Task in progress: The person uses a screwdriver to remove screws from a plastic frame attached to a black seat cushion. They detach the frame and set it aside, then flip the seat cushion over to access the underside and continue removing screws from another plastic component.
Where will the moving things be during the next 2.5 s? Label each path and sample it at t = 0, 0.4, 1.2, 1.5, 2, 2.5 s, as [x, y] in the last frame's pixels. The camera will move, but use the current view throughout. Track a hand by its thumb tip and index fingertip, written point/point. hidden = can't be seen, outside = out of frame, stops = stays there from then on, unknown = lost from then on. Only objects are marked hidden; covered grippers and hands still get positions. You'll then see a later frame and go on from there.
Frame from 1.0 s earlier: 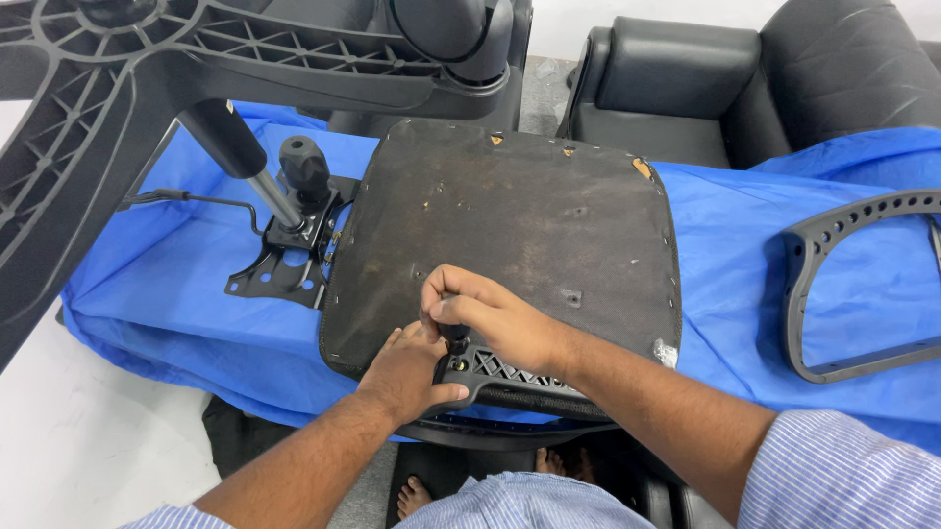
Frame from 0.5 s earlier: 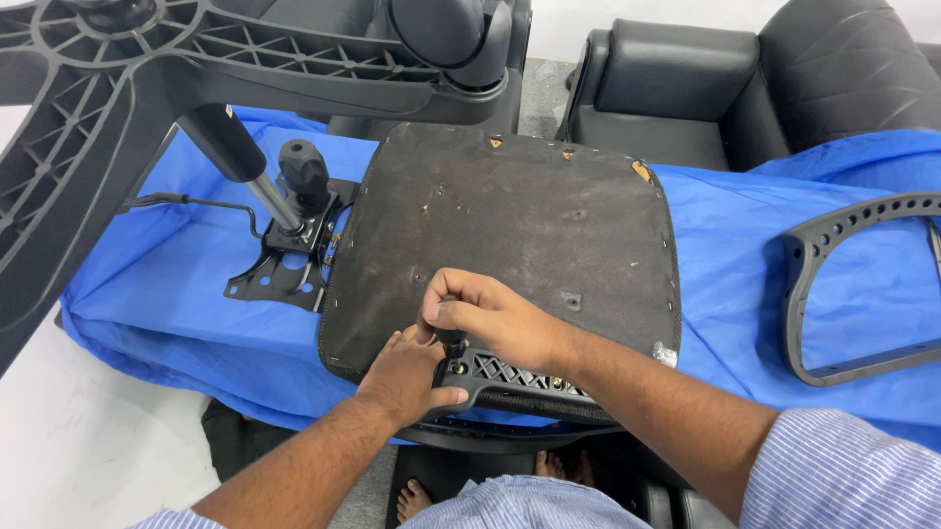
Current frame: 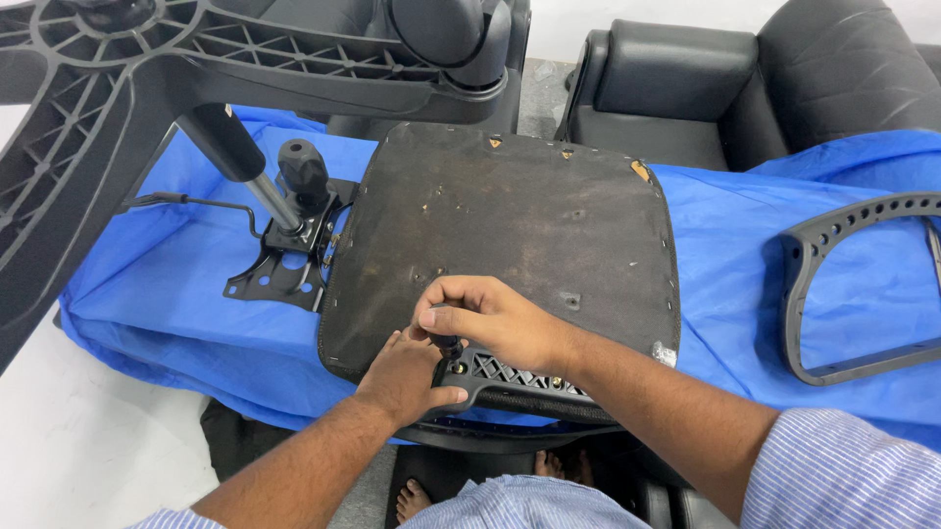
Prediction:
right hand: [427, 314]/[419, 329] [444, 304]/[425, 331] [439, 294]/[424, 327] [437, 291]/[433, 307] [427, 289]/[417, 327] [424, 297]/[413, 323]

